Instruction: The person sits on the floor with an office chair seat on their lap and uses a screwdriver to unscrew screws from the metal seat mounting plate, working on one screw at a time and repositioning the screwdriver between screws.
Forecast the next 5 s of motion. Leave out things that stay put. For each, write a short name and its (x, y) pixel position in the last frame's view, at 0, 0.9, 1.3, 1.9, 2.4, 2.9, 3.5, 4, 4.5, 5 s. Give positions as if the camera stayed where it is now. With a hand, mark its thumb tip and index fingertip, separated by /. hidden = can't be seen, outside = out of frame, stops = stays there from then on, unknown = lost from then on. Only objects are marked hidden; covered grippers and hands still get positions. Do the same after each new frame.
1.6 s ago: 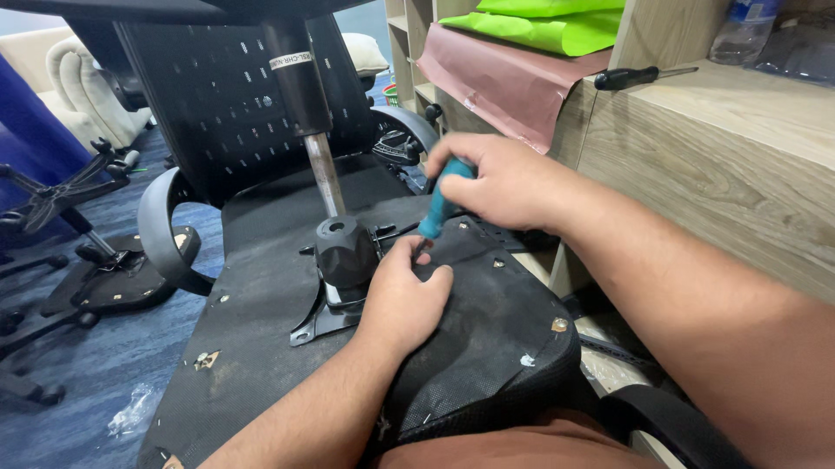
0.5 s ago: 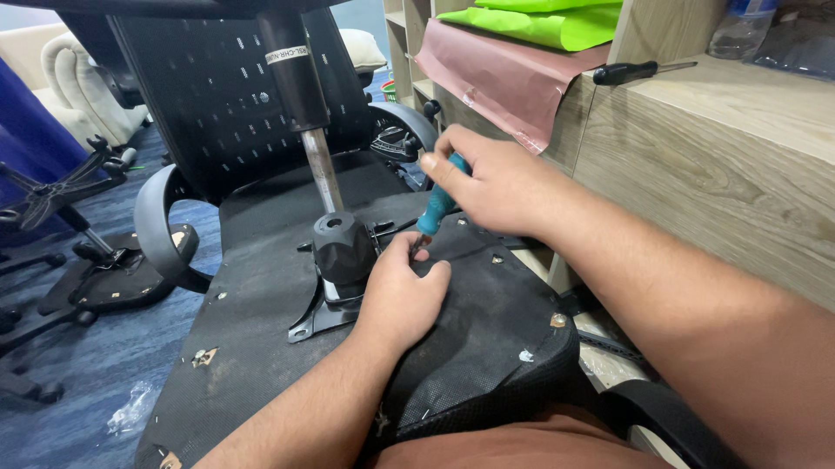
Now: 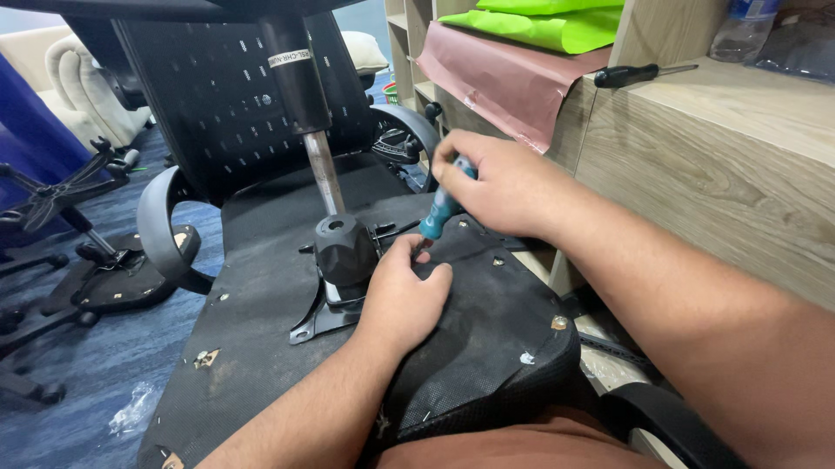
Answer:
left hand: (445, 268)/(425, 242) (444, 266)/(423, 239) (444, 266)/(424, 242) (445, 268)/(425, 243) (445, 265)/(423, 238) (444, 268)/(424, 241) (444, 267)/(424, 242) (444, 266)/(419, 236) (442, 265)/(417, 232) (429, 276)/(417, 241)
right hand: (439, 175)/(438, 166) (445, 182)/(439, 159) (444, 191)/(443, 161) (434, 170)/(448, 163) (440, 171)/(444, 161) (447, 188)/(452, 153) (433, 167)/(455, 167) (426, 168)/(440, 168) (420, 168)/(424, 157) (438, 180)/(432, 149)

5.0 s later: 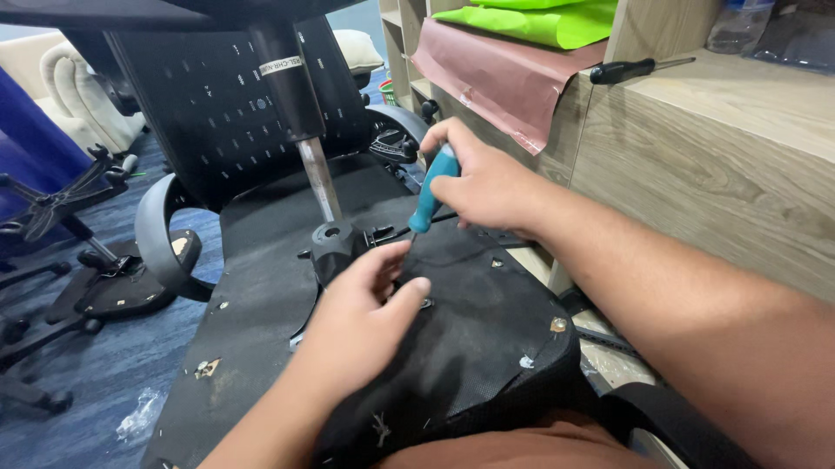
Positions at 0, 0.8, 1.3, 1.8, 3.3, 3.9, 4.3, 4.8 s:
left hand: (424, 283)/(412, 247) (116, 318)/(134, 289) (302, 322)/(294, 301) (354, 312)/(331, 309) (356, 321)/(328, 296) stops
right hand: (432, 184)/(425, 152) (419, 179)/(427, 176) (421, 180)/(433, 180) (416, 179)/(423, 169) (414, 179)/(422, 171) (416, 191)/(413, 167) (422, 189)/(424, 166) (435, 162)/(441, 160)

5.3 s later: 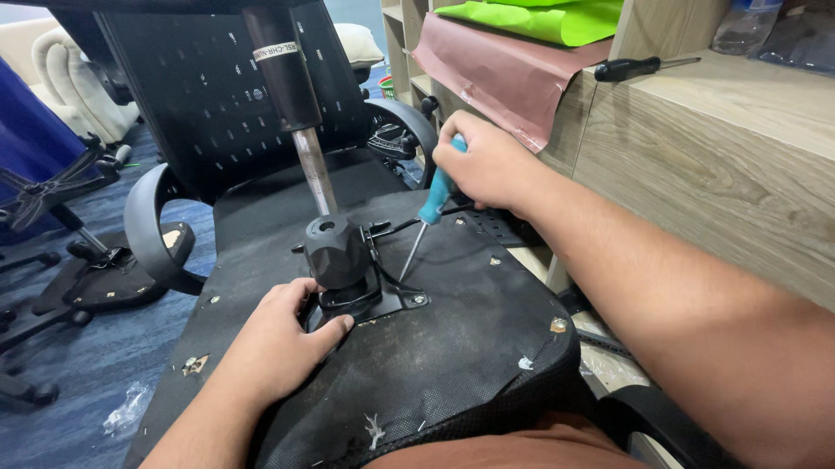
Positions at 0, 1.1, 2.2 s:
right hand: (440, 153)/(446, 156) (430, 149)/(444, 163) (426, 150)/(429, 157)

